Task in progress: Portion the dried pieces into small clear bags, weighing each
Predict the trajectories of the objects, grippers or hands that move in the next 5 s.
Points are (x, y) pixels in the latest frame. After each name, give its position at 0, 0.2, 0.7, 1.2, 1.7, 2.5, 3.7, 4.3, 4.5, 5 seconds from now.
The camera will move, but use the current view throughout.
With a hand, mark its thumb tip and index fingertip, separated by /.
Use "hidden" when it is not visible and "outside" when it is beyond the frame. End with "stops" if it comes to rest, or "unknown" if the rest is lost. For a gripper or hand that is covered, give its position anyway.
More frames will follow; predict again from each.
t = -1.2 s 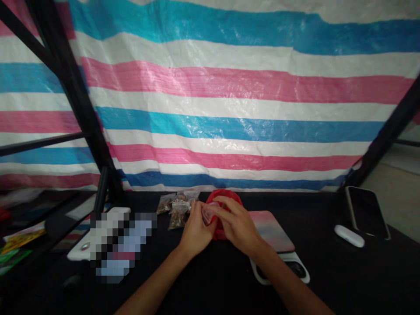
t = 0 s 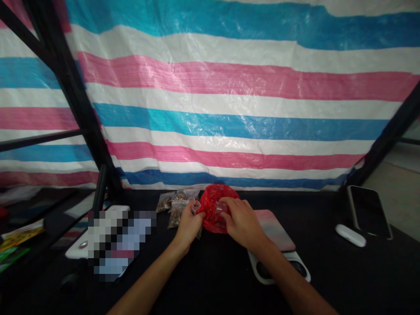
red plastic bag: (217, 207) (216, 208) (216, 207) (218, 205) (218, 206) (220, 205) (218, 204) (220, 203) (218, 203) (221, 199)
small clear zip bag: (196, 209) (195, 209) (194, 211) (194, 209) (193, 210) (195, 210) (194, 210) (195, 210) (193, 209) (204, 215)
small clear plastic scoop cup: (221, 208) (221, 206) (217, 216) (217, 219) (216, 218) (219, 218) (219, 212) (218, 214) (221, 211) (209, 209)
left hand: (204, 213)/(203, 208) (203, 213)/(202, 207) (203, 213)/(202, 208) (203, 214)/(201, 209) (202, 213)/(200, 208) (205, 214)/(204, 210) (209, 211)/(204, 206) (209, 211)/(205, 209) (206, 209)/(202, 205) (214, 215)/(213, 209)
right hand: (224, 211)/(219, 203) (225, 211)/(218, 202) (221, 222)/(215, 214) (222, 226)/(217, 219) (221, 224)/(214, 217) (223, 225)/(217, 218) (223, 217)/(217, 208) (220, 220)/(217, 213) (224, 216)/(219, 206) (218, 214)/(203, 209)

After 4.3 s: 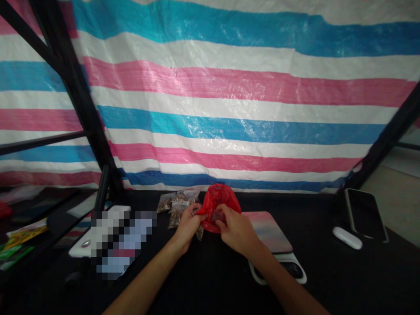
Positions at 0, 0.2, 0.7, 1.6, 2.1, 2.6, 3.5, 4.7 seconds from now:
red plastic bag: (220, 205) (218, 205) (221, 201) (210, 217) (215, 220) (215, 221) (217, 225) (217, 225)
small clear zip bag: (196, 212) (193, 210) (204, 216) (195, 210) (198, 211) (193, 207) (197, 212) (201, 213)
small clear plastic scoop cup: (218, 216) (220, 212) (209, 211) (216, 211) (220, 218) (224, 214) (217, 202) (220, 206)
left hand: (209, 213)/(205, 211) (206, 211)/(202, 206) (214, 216)/(213, 211) (200, 216)/(198, 210) (207, 214)/(199, 206) (197, 211)/(194, 204) (203, 213)/(202, 209) (208, 208)/(205, 206)
right hand: (220, 222)/(216, 214) (223, 218)/(219, 208) (218, 216)/(203, 210) (223, 214)/(211, 206) (223, 221)/(216, 213) (225, 220)/(225, 212) (221, 208)/(218, 199) (220, 209)/(216, 202)

